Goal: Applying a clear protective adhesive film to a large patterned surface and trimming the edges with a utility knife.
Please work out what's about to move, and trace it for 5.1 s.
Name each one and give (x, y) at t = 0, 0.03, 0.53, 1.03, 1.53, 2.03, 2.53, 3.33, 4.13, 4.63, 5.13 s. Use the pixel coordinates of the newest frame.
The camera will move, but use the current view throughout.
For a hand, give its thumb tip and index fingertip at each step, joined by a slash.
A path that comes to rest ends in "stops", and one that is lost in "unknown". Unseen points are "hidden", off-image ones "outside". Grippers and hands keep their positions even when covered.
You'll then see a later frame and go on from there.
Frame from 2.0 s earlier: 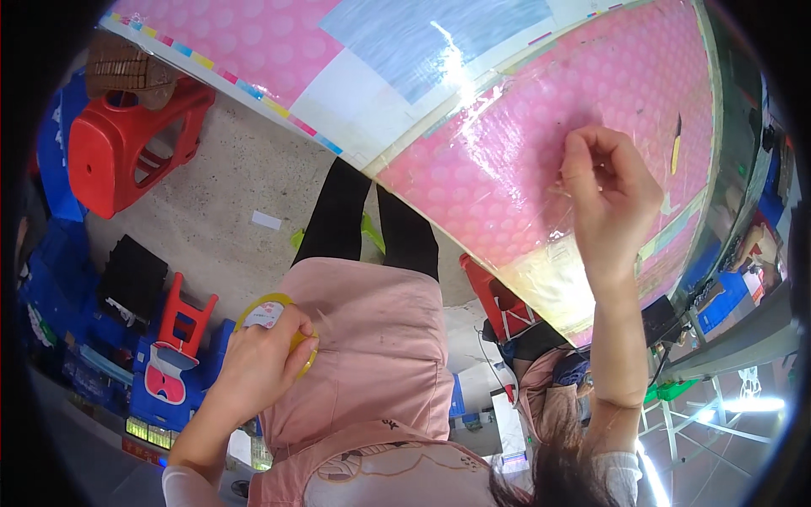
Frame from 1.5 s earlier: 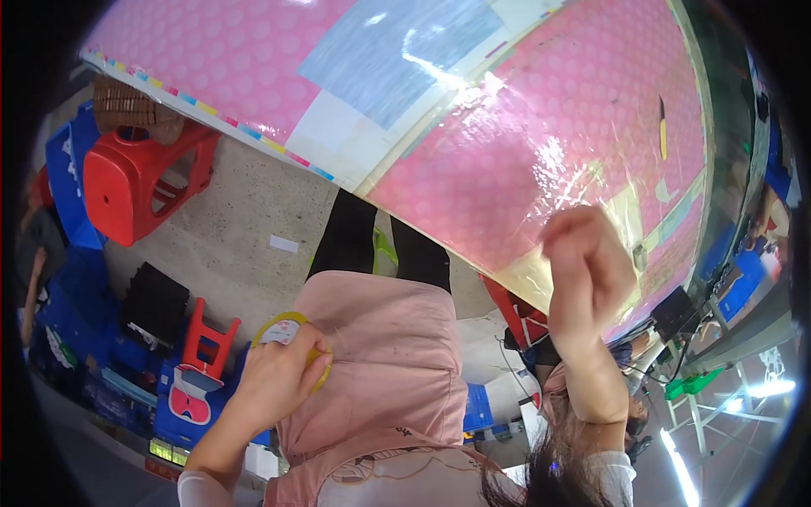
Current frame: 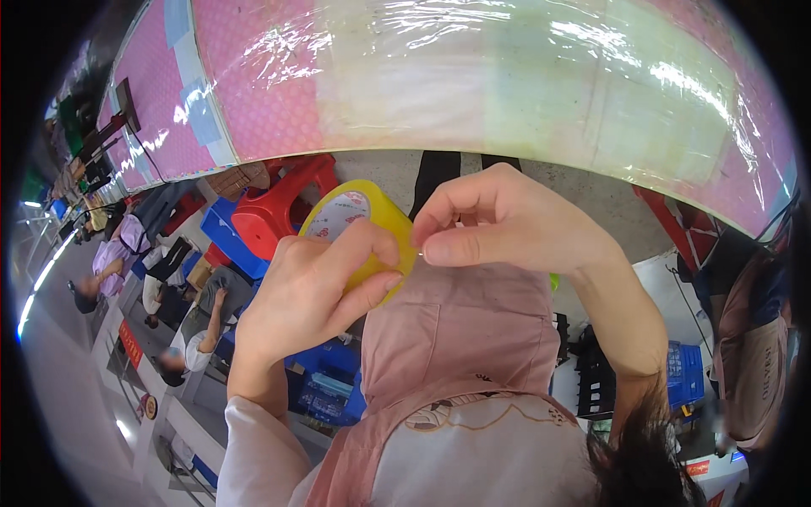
yellowish roll of clear tape: (357, 238) (358, 238) (415, 272) (280, 219) (205, 188) (207, 135) (211, 135) (216, 129) stops
left hand: (390, 281)/(376, 263) (392, 279)/(378, 260) (396, 320)/(406, 260) (267, 239)/(250, 226) (205, 164)/(184, 182) (221, 110)/(189, 131) (227, 109)/(190, 132) (238, 102)/(195, 129) (241, 96)/(196, 123) stops
right hand: (430, 250)/(422, 251) (432, 252)/(425, 248) (501, 252)/(506, 248) (696, 184)/(695, 184) (744, 189)/(741, 187) (749, 167)/(744, 175) (745, 164)/(740, 170) (744, 160)/(737, 168) (731, 152)/(746, 169) (533, 127)/(616, 65) (320, 151)/(322, 68)

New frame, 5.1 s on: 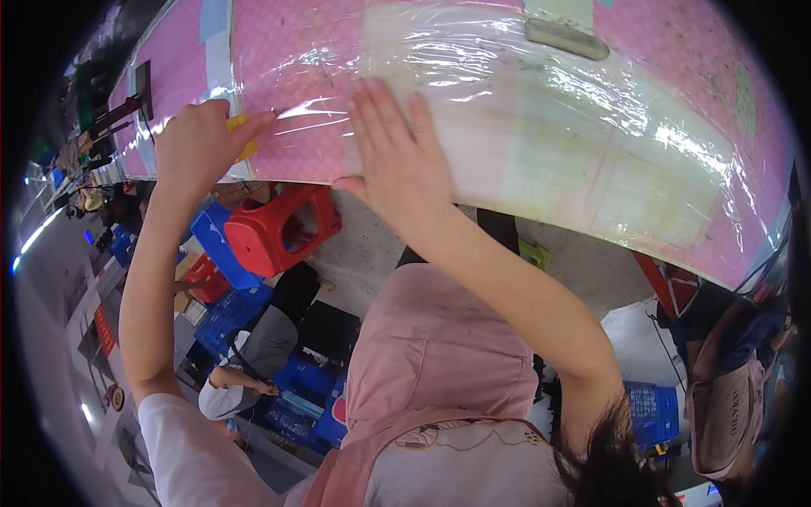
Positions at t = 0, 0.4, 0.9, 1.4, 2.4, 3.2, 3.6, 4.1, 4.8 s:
yellowish roll of clear tape: (239, 136) (245, 137) (230, 153) (240, 161) (235, 151) (201, 187) (234, 281) (255, 257) (295, 252)
yellow-handled utility knife: outside outside outside outside (308, 135) hidden hidden outside outside
left hand: (272, 114)/(217, 132) (270, 130)/(256, 92) (269, 146)/(266, 125) (273, 145)/(271, 124) (277, 126)/(279, 126) (238, 161)/(234, 159) (251, 269)/(249, 259) (274, 274)/(270, 261) (322, 268)/(318, 253)
right hand: (338, 184)/(354, 101) (307, 183)/(307, 106) (313, 186)/(310, 108) (414, 109)/(493, 49) (325, 137)/(340, 136) outside (271, 184)/(279, 118) (542, 187)/(609, 156) (354, 261)/(350, 234)

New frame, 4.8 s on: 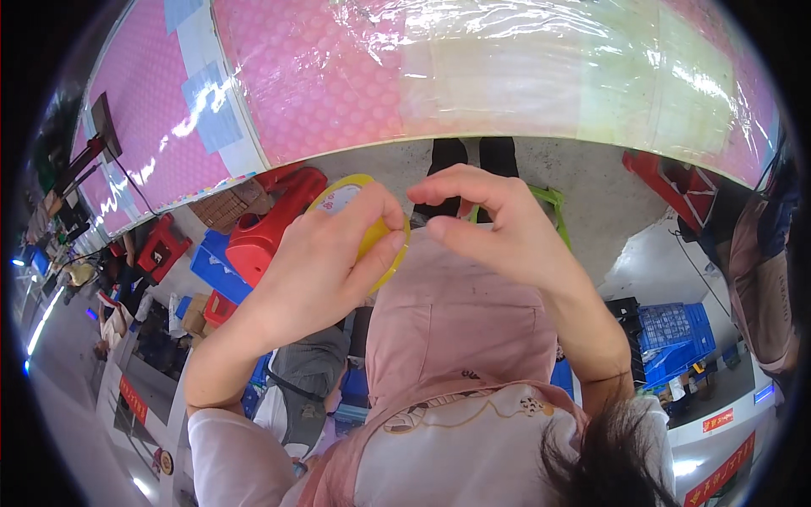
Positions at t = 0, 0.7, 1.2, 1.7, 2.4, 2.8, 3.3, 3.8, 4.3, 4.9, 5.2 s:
yellowish roll of clear tape: (359, 232) (474, 262) (269, 212) (249, 204) (276, 157) (285, 148) (282, 158) (286, 165) (290, 168) (303, 167) (314, 151)
left hand: (399, 243)/(389, 225) (444, 323)/(457, 266) (271, 217)/(256, 220) (235, 177)/(213, 200) (282, 124)/(239, 151) (308, 116)/(252, 145) (308, 122)/(249, 150) (313, 131)/(252, 161) (318, 133)/(255, 165) (338, 134)/(269, 156) (355, 134)/(292, 105)
right hand: (435, 225)/(420, 195) (583, 268)/(595, 268) (726, 181)/(722, 183) (725, 162)/(721, 162) (725, 145)/(722, 152) (728, 147)/(724, 152) (726, 145)/(723, 152) (725, 148)/(740, 154) (686, 156)/(720, 128) (541, 167)/(577, 85) (447, 175)/(452, 87)

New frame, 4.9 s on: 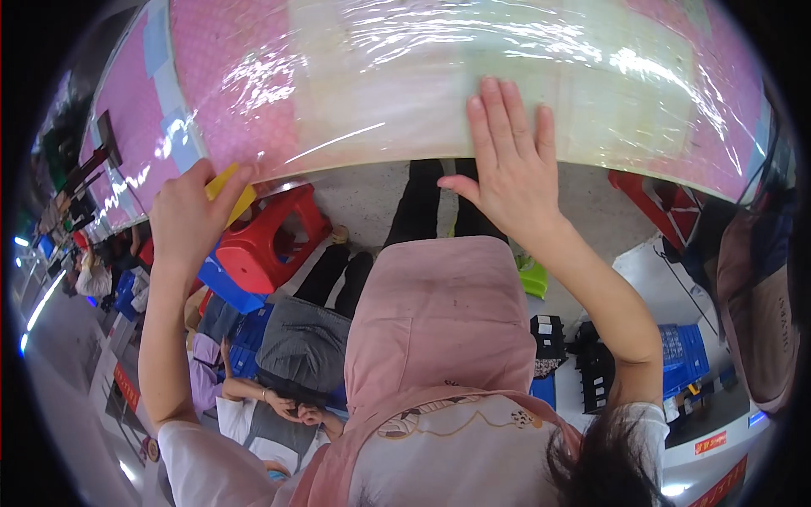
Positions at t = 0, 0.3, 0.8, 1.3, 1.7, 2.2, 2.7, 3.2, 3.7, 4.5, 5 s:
yellowish roll of clear tape: (229, 194) (234, 183) (232, 190) (196, 196) (205, 204) (207, 201) (210, 198) (188, 240) (248, 286) (291, 267) (322, 265)
yellow-handled utility knife: outside outside outside outside outside (248, 120) (259, 164) (244, 111) (232, 52) stops
left hand: (249, 169)/(210, 185) (261, 169)/(221, 147) (254, 184)/(233, 147) (224, 193)/(227, 168) (229, 184)/(226, 168) (236, 168)/(233, 162) (234, 160)/(233, 152) (194, 213)/(190, 205) (264, 280)/(262, 271) (309, 265)/(308, 253) (345, 266)/(340, 256)
right hand: (445, 184)/(475, 96) (357, 194)/(352, 116) (276, 187)/(261, 128) (269, 185)/(254, 127) (245, 143)/(237, 100) (260, 112)/(277, 103) (265, 167)/(275, 161) (242, 52)/(238, 23) (258, 208)/(233, 161) (439, 157)/(488, 89) (444, 176)/(479, 105)

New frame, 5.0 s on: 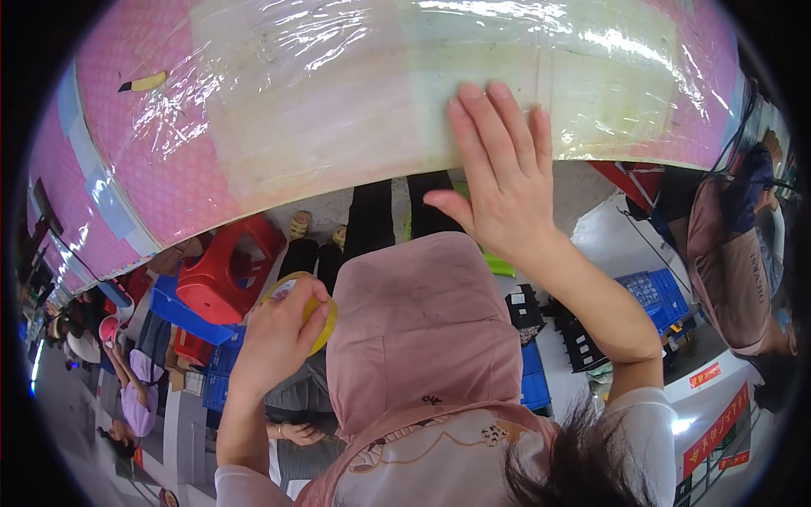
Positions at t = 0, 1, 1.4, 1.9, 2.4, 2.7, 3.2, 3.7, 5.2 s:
yellowish roll of clear tape: (299, 313) (344, 290) (393, 272) (397, 273) (380, 271) (390, 273) (387, 266) (354, 256) (352, 180)
left hand: (324, 308)/(316, 297) (367, 289)/(360, 272) (400, 266)/(387, 256) (414, 270)/(400, 259) (398, 266)/(387, 255) (409, 269)/(397, 257) (407, 262)/(395, 250) (384, 259)/(374, 245) (405, 213)/(391, 168)
right hand: (425, 194)/(458, 105) (450, 191)/(477, 102) (571, 166)/(629, 132) (466, 122)/(500, 25) (479, 100)/(517, 7) (425, 146)/(447, 39) (342, 127)/(356, 11) (499, 62)/(561, 3) (498, 111)/(462, 99)

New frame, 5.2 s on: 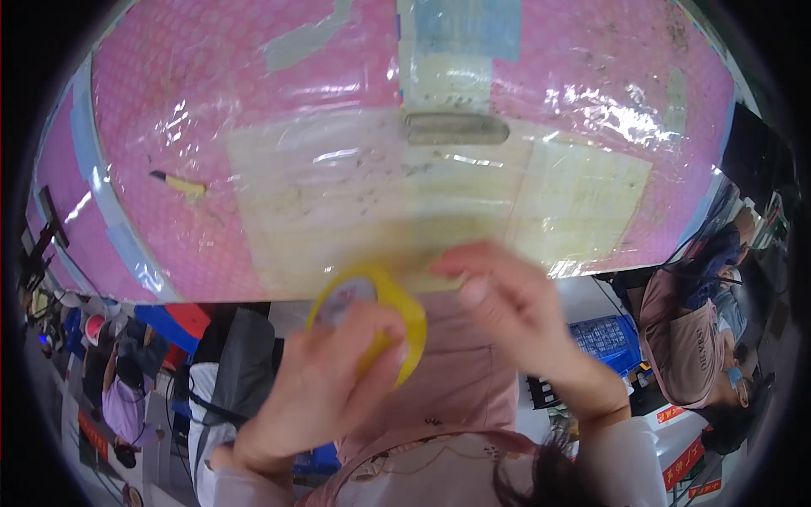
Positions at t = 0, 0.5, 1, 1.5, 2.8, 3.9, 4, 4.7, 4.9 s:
yellowish roll of clear tape: (366, 327) (332, 325) (290, 361) (304, 349) (151, 331) (92, 185) (95, 185) stops
yellow-handled utility knife: (180, 184) (180, 184) (247, 228) (359, 234) stops
left hand: (396, 349)/(391, 326) (358, 327)/(346, 311) (295, 370)/(284, 360) (308, 323)/(302, 307) (140, 367)/(124, 328) (101, 163)/(78, 185) (104, 161)/(79, 184) (116, 164)/(82, 188) (117, 166)/(82, 190)
right hand: (461, 295)/(441, 270) (378, 225)/(362, 195) (273, 221)/(284, 210) (372, 296)/(349, 263) (689, 208)/(685, 212) (697, 152)/(692, 153) (698, 154)/(693, 155) (690, 150)/(685, 148) (690, 150)/(685, 148)

